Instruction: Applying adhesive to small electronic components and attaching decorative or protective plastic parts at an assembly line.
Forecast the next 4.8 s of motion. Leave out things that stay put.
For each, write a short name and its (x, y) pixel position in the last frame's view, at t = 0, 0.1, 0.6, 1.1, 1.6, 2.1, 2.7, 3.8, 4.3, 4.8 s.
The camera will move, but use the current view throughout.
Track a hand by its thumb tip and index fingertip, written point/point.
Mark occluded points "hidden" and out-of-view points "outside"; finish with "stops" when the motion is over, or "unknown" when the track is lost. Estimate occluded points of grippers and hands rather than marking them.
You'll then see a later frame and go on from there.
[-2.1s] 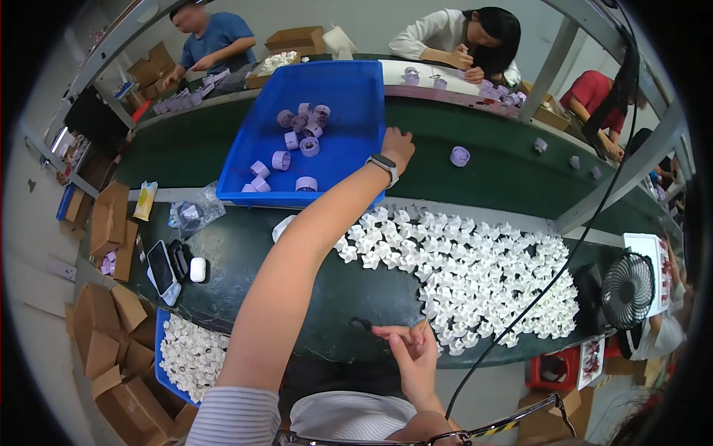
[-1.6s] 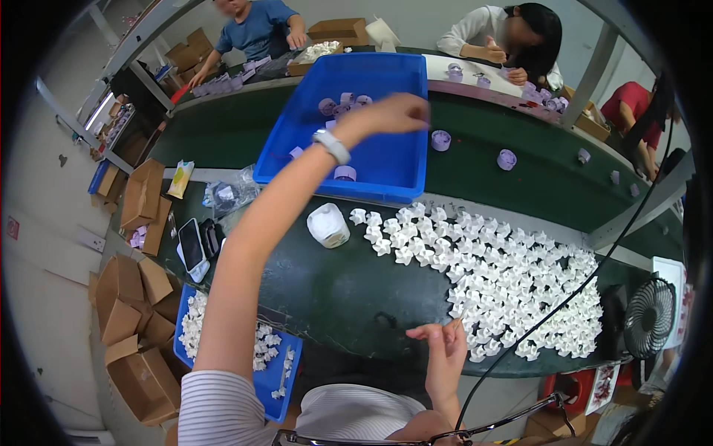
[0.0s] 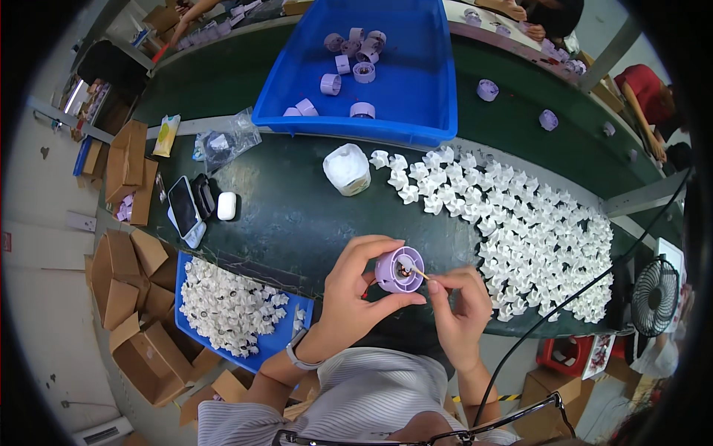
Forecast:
adhesive applicator stick: (418, 271) (420, 273) (427, 259) (435, 201) (481, 238) (473, 272) (490, 292) hidden (454, 293) (453, 285)
purple cylindrical motor housing: (400, 270) (397, 270) (389, 269) (359, 264) (395, 271) (404, 285) (412, 288) (473, 256) (490, 163) (493, 93)
purple cylindrical motor housing: (343, 65) (343, 65) (343, 65) (343, 65) (343, 65) (343, 65) (343, 65) (343, 65) (343, 65) (357, 98)
white plastic fan impeller: (433, 205) (433, 205) (433, 205) (430, 211) (425, 266) (427, 283) (432, 288) (466, 256) hidden hidden
left hand: (418, 299)/(401, 244) (414, 299)/(397, 243) (408, 301)/(387, 245) (380, 287)/(360, 240) (409, 300)/(390, 249) (419, 312)/(400, 265) (422, 323)/(407, 274) (452, 285)/(454, 230) (465, 88)/(471, 82) (361, 63)/(356, 47)
right hand: (429, 284)/(434, 279) (430, 288)/(435, 283) (440, 265)/(440, 271) (424, 219)/(438, 206) (430, 269)/(459, 271) (422, 294)/(461, 290) (426, 301)/(464, 297) (462, 275)/(492, 276) (423, 308)/(440, 317) (431, 303)/(446, 311)

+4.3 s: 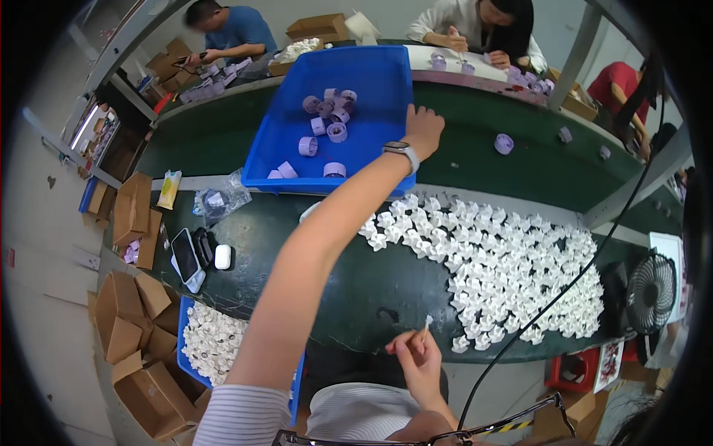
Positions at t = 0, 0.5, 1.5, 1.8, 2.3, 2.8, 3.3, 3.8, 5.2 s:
adhesive applicator stick: (427, 327) (425, 320) (412, 299) (397, 307) (395, 312) (390, 230) (428, 265) (440, 271) (448, 321)
purple cylindrical motor housing: (458, 215) (495, 152) stops
purple cylindrical motor housing: (317, 126) (327, 156) (363, 276) (374, 302) (366, 304) (351, 305) (347, 297) (361, 305) hidden
white plastic fan impeller: (377, 240) (377, 240) (377, 240) (377, 240) (377, 240) (378, 241) (385, 282) (387, 301) hidden
left hand: (432, 133)/(437, 126) (338, 121)/(334, 105) (372, 298)/(362, 252) (387, 332)/(374, 282) (383, 337)/(369, 285) (365, 326)/(352, 287) (368, 320)/(353, 278) (385, 332)/(367, 288) (429, 127)/(429, 120)
right hand: (398, 342)/(414, 350) (405, 337)/(420, 343) (422, 312)/(423, 303) (408, 321)/(412, 313) (408, 317)/(410, 314) (377, 253)/(390, 239) (392, 291)/(418, 282) (399, 312)/(429, 299) (419, 336)/(432, 343)

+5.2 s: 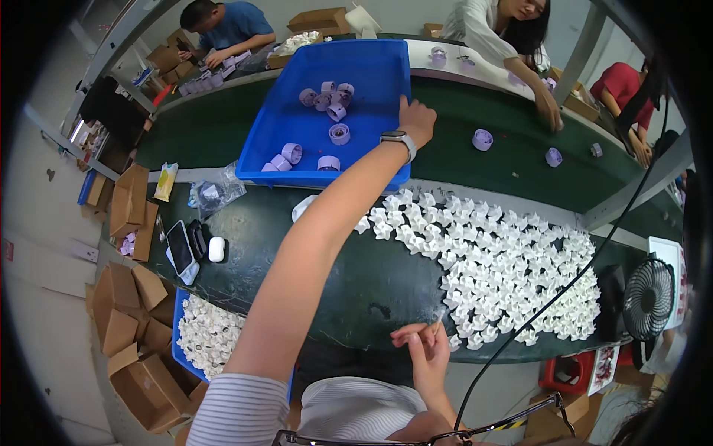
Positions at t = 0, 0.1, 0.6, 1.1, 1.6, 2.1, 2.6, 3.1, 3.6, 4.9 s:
adhesive applicator stick: (440, 319) (446, 316) (429, 297) (426, 288) (393, 306) (385, 316) (390, 299) (371, 314) hidden hidden
purple cylindrical motor housing: (339, 134) (339, 134) (348, 130) (359, 223) (366, 304) (363, 307) (352, 307) (347, 307) (340, 307) (342, 303)
white plastic fan impeller: (382, 231) (382, 231) (382, 231) (382, 231) (382, 231) (382, 231) (382, 231) (382, 231) (382, 231) (378, 301)
left hand: (427, 122)/(427, 115) (430, 115)/(426, 109) (352, 139)/(336, 116) (365, 242)/(353, 187) (377, 321)/(371, 283) (376, 325)/(368, 287) (364, 328)/(355, 288) (360, 328)/(351, 289) (358, 330)/(343, 288) (365, 327)/(351, 286)
right hand: (410, 333)/(423, 341) (419, 329)/(430, 337) (441, 307)/(424, 323) (439, 300)/(429, 307) (405, 316)/(407, 314) (397, 328)/(402, 322) (404, 306)/(407, 303) (385, 326)/(390, 320) (409, 243)/(413, 246) (388, 307)/(420, 305)

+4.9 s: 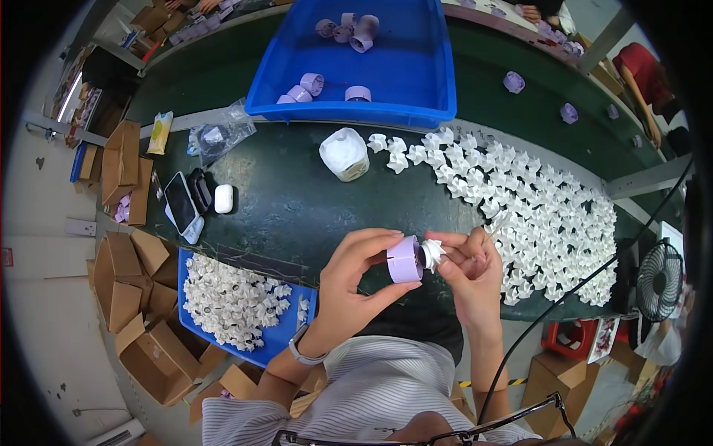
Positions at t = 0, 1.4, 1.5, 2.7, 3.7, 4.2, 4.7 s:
adhesive applicator stick: hidden (459, 266) (464, 271) (475, 251) (433, 279) (483, 237) (467, 181)
purple cylindrical motor housing: (404, 260) hidden hidden (549, 91) stops
purple cylindrical motor housing: (358, 95) (358, 95) (358, 95) (383, 153) (420, 273) (413, 275) (400, 272)
left hand: (412, 284)/(400, 237) (465, 71)/(474, 67) (459, 68)/(465, 65) (401, 172)/(391, 120) (428, 293)/(422, 249) (422, 299)/(414, 250) (410, 296)/(397, 247)
right hand: (440, 261)/(471, 259) (423, 285)/(442, 291) (426, 289)/(446, 297) (483, 271)/(468, 273) (441, 294)/(450, 284) (485, 243)/(477, 254) (454, 200)/(467, 194)

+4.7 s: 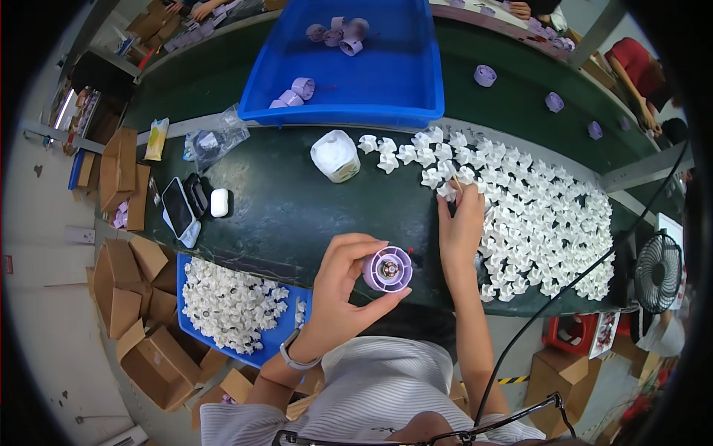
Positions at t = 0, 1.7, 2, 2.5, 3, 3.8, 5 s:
adhesive applicator stick: (456, 178) hidden hidden (477, 247) (447, 241) (421, 258) (436, 175)
purple cylindrical motor housing: (388, 269) hidden hidden (478, 69) stops
purple cylindrical motor housing: (303, 88) (303, 88) (303, 88) (305, 91) (366, 68) (402, 254) (367, 258)
left hand: (400, 293)/(385, 245) (462, 80)/(469, 67) (444, 71)/(447, 69) (310, 99)/(320, 76) (354, 73)/(360, 64) (411, 287)/(388, 232) (385, 290)/(357, 240)
right hand: (444, 198)/(456, 191) (465, 253)/(478, 265) (451, 266)/(466, 275) (484, 257)/(467, 278) (460, 257)/(444, 266) (429, 273)/(437, 264) (428, 195)/(440, 185)

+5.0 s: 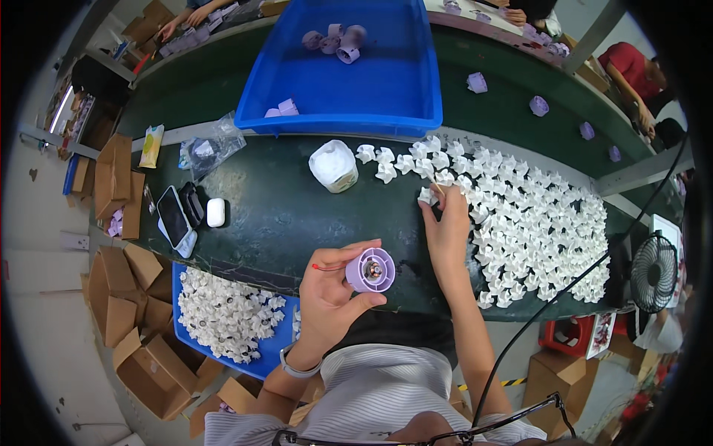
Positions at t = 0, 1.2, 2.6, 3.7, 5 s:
adhesive applicator stick: (435, 184) (493, 271) (448, 287) (450, 254) (412, 274)
purple cylindrical motor housing: (371, 271) (401, 293) hidden (476, 78) (476, 78)
purple cylindrical motor housing: (287, 108) (287, 108) (287, 108) (319, 92) (396, 274)
white plastic fan impeller: (428, 196) (425, 288) hidden hidden hidden
left hand: (386, 300)/(358, 251) (417, 314)/(411, 266) (445, 85)/(448, 65) (340, 111)/(328, 74) (407, 305)/(380, 256)
right hand: (426, 203)/(438, 194) (428, 302)/(471, 285) (420, 307)/(439, 310) (464, 268)/(444, 278) (424, 291)/(430, 282)

